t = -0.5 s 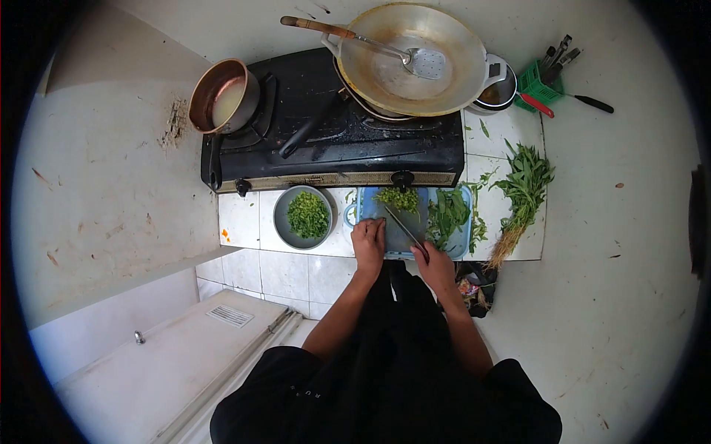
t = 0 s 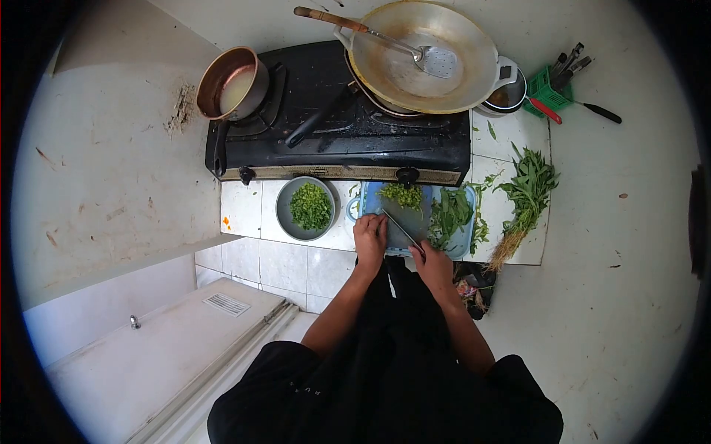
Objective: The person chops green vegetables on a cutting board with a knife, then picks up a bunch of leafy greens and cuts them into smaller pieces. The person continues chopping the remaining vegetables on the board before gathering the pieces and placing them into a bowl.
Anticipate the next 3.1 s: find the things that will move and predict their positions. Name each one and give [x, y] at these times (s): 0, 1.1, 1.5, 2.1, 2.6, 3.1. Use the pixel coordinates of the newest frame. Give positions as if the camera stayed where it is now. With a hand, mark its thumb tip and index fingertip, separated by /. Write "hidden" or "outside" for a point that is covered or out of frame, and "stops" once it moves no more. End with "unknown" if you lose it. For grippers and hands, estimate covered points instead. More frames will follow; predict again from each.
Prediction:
right hand: [411, 246]/[421, 248] [407, 246]/[417, 248] [403, 236]/[412, 237] [400, 236]/[409, 238] [400, 244]/[409, 243] [397, 242]/[406, 242]

